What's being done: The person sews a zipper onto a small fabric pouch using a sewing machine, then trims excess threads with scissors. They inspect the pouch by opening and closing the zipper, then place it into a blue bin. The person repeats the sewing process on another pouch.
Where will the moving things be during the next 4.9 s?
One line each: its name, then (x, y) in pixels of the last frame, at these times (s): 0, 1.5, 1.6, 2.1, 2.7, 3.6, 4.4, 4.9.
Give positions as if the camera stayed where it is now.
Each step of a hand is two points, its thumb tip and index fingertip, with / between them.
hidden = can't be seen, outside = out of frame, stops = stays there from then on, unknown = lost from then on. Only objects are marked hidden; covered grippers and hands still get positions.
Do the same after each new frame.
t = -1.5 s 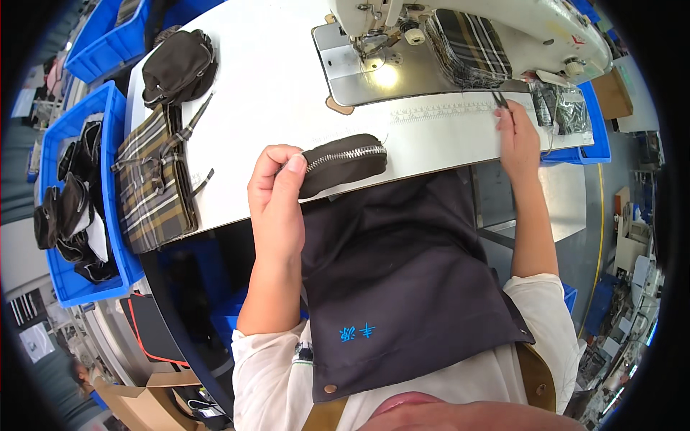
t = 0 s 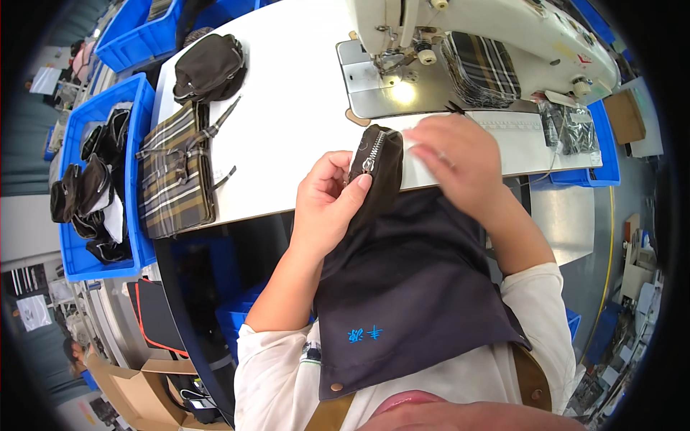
dark zippered pouch with silver lining: (374, 175) (388, 199) (387, 197) (390, 199) (396, 184) (384, 167) (389, 187) (390, 186)
left hand: (368, 173)/(362, 165) (384, 194)/(378, 190) (383, 193)/(376, 191) (404, 198)/(377, 205) (402, 180)/(380, 183) (366, 174)/(365, 164) (380, 187)/(374, 180) (380, 184)/(380, 180)
right hand: (414, 153)/(414, 129) (417, 161)/(409, 145) (416, 161)/(407, 145) (415, 154)/(405, 136) (417, 161)/(411, 143) (397, 179)/(404, 159) (403, 186)/(405, 173) (402, 177)/(405, 171)

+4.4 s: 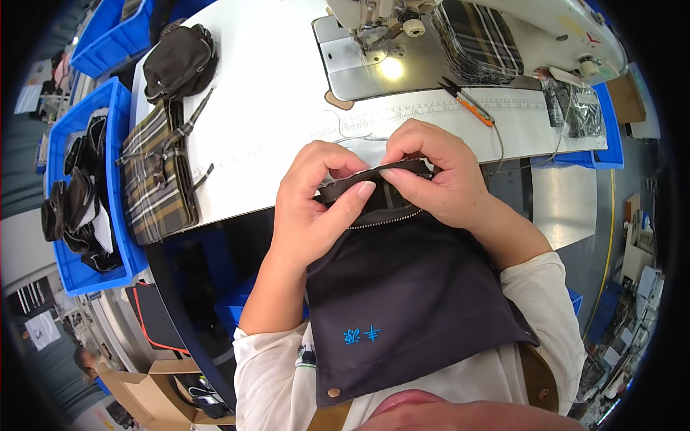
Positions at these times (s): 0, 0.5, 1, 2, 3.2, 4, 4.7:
dark zippered pouch with silver lining: (374, 181) (375, 181) (372, 182) (376, 180) (386, 145) (386, 145) (351, 131)
left hand: (363, 182)/(356, 174) (364, 178)/(363, 174) (357, 176)/(363, 172) (359, 181)/(361, 174) (385, 230)/(386, 225) (416, 246)/(416, 228) (315, 159)/(327, 173)
right hand: (390, 179)/(391, 165) (388, 170)/(391, 164) (388, 170)/(393, 164) (392, 171)/(395, 162) (434, 121)/(423, 119) (433, 129)/(430, 120) (476, 112)/(481, 93)

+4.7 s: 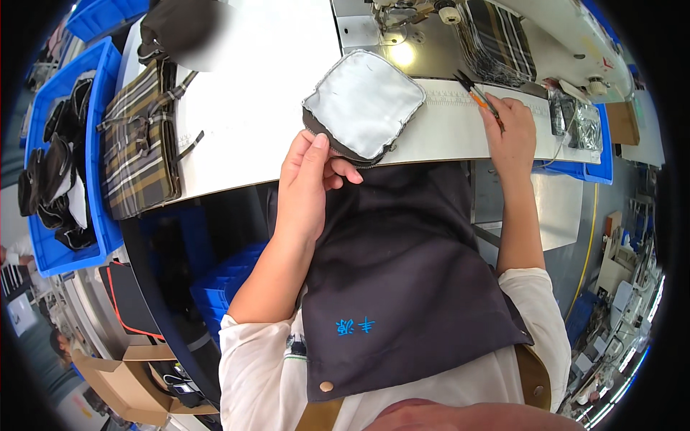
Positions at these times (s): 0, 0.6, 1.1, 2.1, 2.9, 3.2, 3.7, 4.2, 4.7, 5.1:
dark zippered pouch with silver lining: (362, 108) (388, 121) (355, 154) (364, 143) (363, 148) (360, 138) (371, 203) (369, 211) (361, 223) (356, 221)
orange thread snips: (480, 98) (480, 97) (357, 95) (424, 111) (446, 119) (442, 124) (407, 106) (399, 99) (381, 125) (413, 132)
left hand: (320, 133)/(331, 150) (323, 134)/(336, 135) (318, 131)/(301, 87) (350, 160)/(342, 112) (332, 173)/(324, 145) (335, 157)/(325, 136) (350, 155)/(357, 153) (347, 157)/(358, 163) (350, 160)/(357, 162) (336, 158)/(343, 160)
right hand: (484, 109)/(490, 92) (489, 104)/(478, 88) (357, 122)/(354, 97) (395, 111)/(389, 81) (400, 115)/(396, 102) (399, 129)/(391, 108) (383, 122)/(387, 117) (375, 127)/(383, 141) (363, 154)/(374, 164) (382, 167)/(392, 160)

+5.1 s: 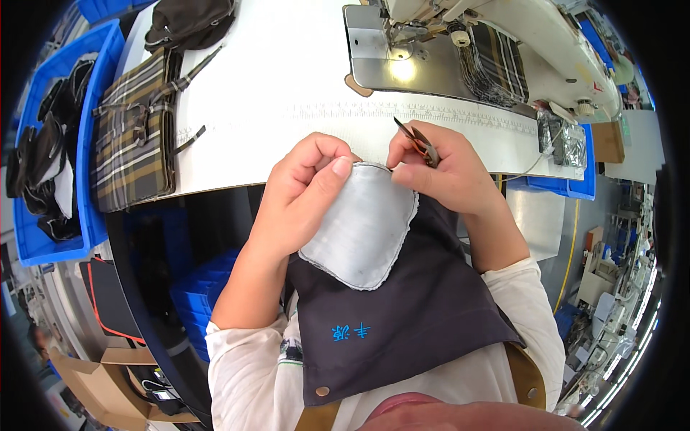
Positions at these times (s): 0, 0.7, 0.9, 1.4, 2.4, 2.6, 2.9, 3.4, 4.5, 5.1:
dark zippered pouch with silver lining: (361, 224) (392, 188) (389, 186) (386, 185) (383, 184) stops
orange thread snips: (417, 142) (419, 112) (415, 112) (413, 111) (396, 158) (393, 161) (393, 161) (393, 163) (392, 159) (387, 164)
left hand: (346, 161)/(352, 164) (349, 157)/(354, 158) (346, 157)/(351, 157) (342, 155)/(347, 155) stops
right hand: (390, 173)/(397, 168) (394, 134)/(401, 133) (392, 135)/(399, 135) (390, 136)/(398, 133) (390, 172)/(387, 135) (392, 174)/(387, 138) (392, 173)/(388, 137) (392, 175)/(388, 140) (391, 171)/(388, 137) (383, 179)/(380, 153)

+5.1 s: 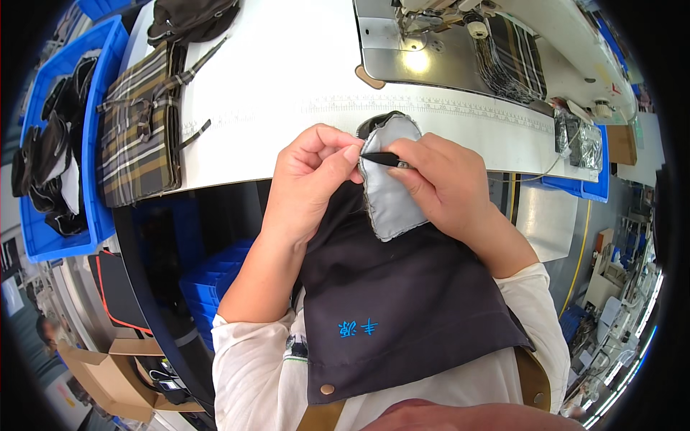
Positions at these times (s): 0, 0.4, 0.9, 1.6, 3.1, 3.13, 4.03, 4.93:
dark zippered pouch with silver lining: (391, 179) (388, 176) (388, 178) (387, 177) (391, 179) (391, 179) (394, 182) (379, 199)
orange thread snips: (399, 162) (406, 151) (402, 152) (403, 151) (404, 154) (404, 154) (405, 156) (413, 127)
left hand: (355, 150)/(360, 146) (359, 154)/(360, 138) (360, 155)/(360, 139) (363, 151)/(363, 138) (365, 153)/(367, 145) (364, 153)/(367, 145) (369, 156)/(369, 149) (352, 149)/(356, 152)
right hand: (394, 177)/(392, 150) (400, 164)/(398, 138) (395, 166)/(398, 140) (399, 164)/(399, 134) (400, 166)/(400, 136) (400, 166)/(400, 136) (399, 168)/(397, 139) (391, 147)/(393, 156)

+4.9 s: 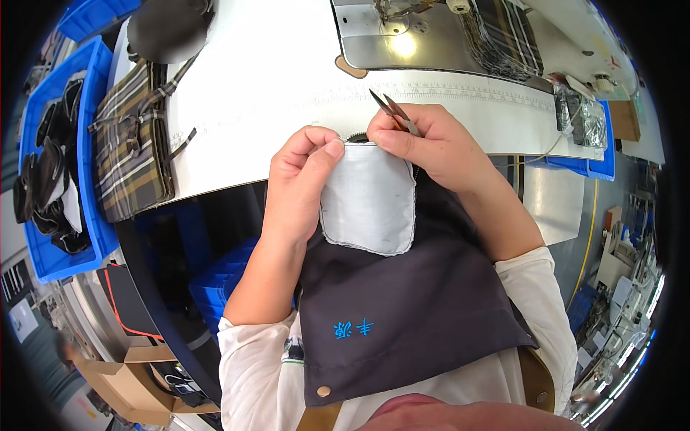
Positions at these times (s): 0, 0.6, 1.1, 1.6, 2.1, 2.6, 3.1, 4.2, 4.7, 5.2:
dark zippered pouch with silver lining: (368, 194) (374, 187) (374, 169) (373, 167) (378, 170) (377, 194) (370, 193) (375, 186) (378, 189) (386, 158)
orange thread snips: (398, 115) (404, 111) (397, 163) (395, 159) (394, 161) (403, 155) (399, 165) (400, 163) (403, 157) (434, 113)
left hand: (336, 144)/(340, 147) (343, 148)/(353, 153) (336, 148)/(354, 149) (337, 149)/(354, 148) (343, 153)/(358, 150) (357, 162)/(360, 157) (340, 154)/(351, 149) (351, 158)/(363, 147) (358, 161)/(365, 149) (347, 162)/(344, 147)
right hand: (376, 138)/(380, 147) (382, 129)/(373, 123) (390, 179)/(387, 138) (392, 173)/(387, 136) (390, 173)/(384, 142) (391, 167)/(385, 136) (394, 178)/(390, 147) (391, 173)/(389, 142) (395, 165)/(395, 132) (406, 130)/(404, 134)

